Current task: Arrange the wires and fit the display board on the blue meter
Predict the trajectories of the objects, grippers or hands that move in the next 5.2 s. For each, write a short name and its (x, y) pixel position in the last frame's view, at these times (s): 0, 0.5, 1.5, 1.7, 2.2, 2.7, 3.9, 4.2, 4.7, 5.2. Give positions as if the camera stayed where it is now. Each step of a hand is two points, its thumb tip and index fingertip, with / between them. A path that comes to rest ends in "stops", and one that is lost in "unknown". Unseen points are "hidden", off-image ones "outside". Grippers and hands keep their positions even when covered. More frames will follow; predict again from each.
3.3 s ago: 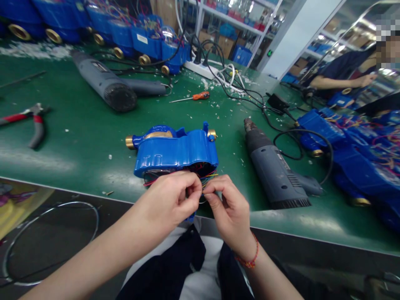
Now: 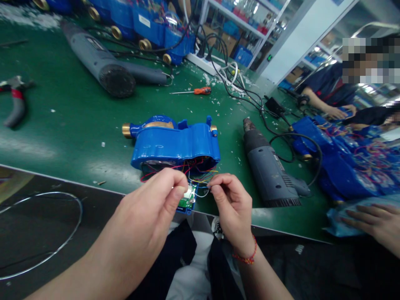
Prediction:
green display board in blue holder: (186, 198) (177, 196) (156, 200) (157, 200) (161, 199) (157, 202) (160, 202) (159, 203) (167, 200) (167, 202)
bundle of colored meter wires: (200, 182) (193, 176) (193, 180) (193, 176) (196, 174) (197, 175) (197, 175) (197, 175) (203, 174) (203, 175)
left hand: (179, 186)/(183, 202) (192, 210)/(162, 183) (163, 203)/(150, 172) (164, 203)/(152, 171) (168, 200)/(149, 175) (165, 205)/(149, 180) (169, 204)/(153, 182) (168, 207)/(154, 183) (173, 209)/(156, 187) (173, 207)/(158, 187)
right hand: (215, 184)/(211, 188) (200, 188)/(196, 194) (208, 200)/(209, 189) (194, 194)/(194, 183) (206, 181)/(202, 184) (236, 174)/(230, 169) (258, 154)/(246, 163) (206, 191)/(194, 194) (208, 179)/(206, 187) (209, 185)/(200, 189)

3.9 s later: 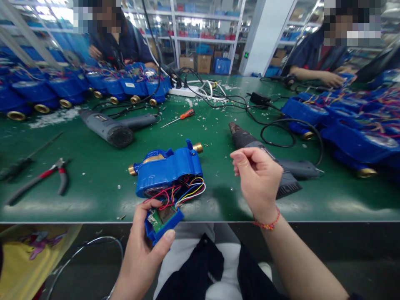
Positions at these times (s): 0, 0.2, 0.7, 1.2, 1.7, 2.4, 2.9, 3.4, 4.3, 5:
green display board in blue holder: (163, 221) (165, 222) (172, 218) (172, 220) (175, 217) (178, 220) (185, 226) stops
left hand: (171, 220)/(159, 206) (173, 223)/(161, 206) (181, 225)/(164, 209) (178, 223)/(165, 209) (187, 226)/(163, 206) (184, 209)/(184, 203) (182, 199)/(186, 203) (179, 199)/(182, 208) (182, 198)/(186, 206) (191, 193)/(191, 194)
right hand: (228, 158)/(225, 167) (195, 202)/(191, 207) (196, 191)/(199, 198) (199, 195)/(195, 201) (191, 202)/(192, 207) (206, 182)/(207, 189) (185, 200)/(186, 202) (197, 189)/(196, 196) (187, 198)/(191, 202) (184, 201)/(187, 211)

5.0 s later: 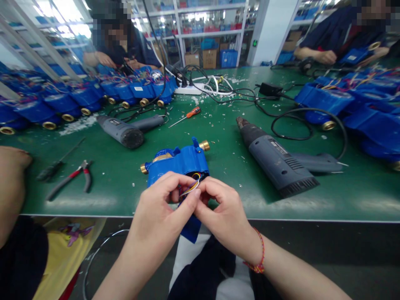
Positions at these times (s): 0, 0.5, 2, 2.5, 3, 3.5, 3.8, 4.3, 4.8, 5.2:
blue water meter: (177, 167) (177, 167) (177, 167) (177, 167) (179, 168) (178, 169) (174, 175) (180, 180) (183, 178) (173, 175)
green display board in blue holder: (191, 227) (191, 227) (191, 227) (191, 227) (194, 214) (207, 185) (207, 183) (224, 180) (221, 187) (214, 175)
bundle of colored meter wires: (193, 185) (186, 185) (189, 183) (191, 183) (204, 159) stops
left hand: (197, 190)/(198, 190) (186, 180)/(185, 190) (188, 193)/(192, 198) (189, 192)/(194, 194) (181, 180)/(177, 150) (182, 155)/(171, 153) (171, 155)/(164, 163) (178, 189)/(170, 170) (180, 190)/(167, 155) (170, 175)/(158, 149)
right hand: (191, 197)/(193, 207) (188, 198)/(190, 204) (191, 186)/(195, 198) (214, 177)/(209, 185) (190, 223)/(197, 187) (220, 181)/(216, 158) (219, 172)/(215, 154) (227, 165)/(213, 159) (212, 197)/(216, 163) (210, 167)/(209, 167)

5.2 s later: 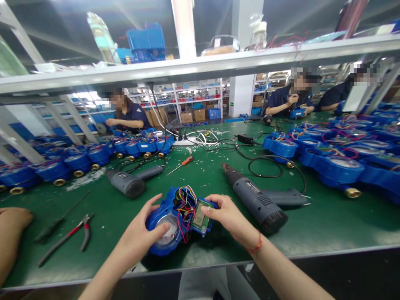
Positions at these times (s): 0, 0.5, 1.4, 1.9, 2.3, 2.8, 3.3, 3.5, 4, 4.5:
left hand: (169, 220)/(159, 197) (167, 215)/(173, 204) (181, 208)/(190, 219) (159, 232)/(163, 239) (169, 214)/(150, 231) (159, 228)/(170, 226) (177, 210)/(182, 217) (180, 203)/(184, 196) (182, 194)/(176, 204) (179, 197)/(174, 179)

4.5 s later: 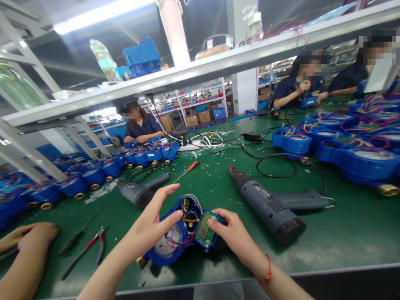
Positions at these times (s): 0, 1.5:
blue water meter: (174, 233) (150, 237)
green display board in blue holder: (207, 229) (179, 205)
bundle of colored meter wires: (190, 208) (159, 201)
left hand: (182, 209)/(177, 188) (152, 220)/(154, 226)
right hand: (208, 220)/(206, 223) (222, 232)/(227, 240)

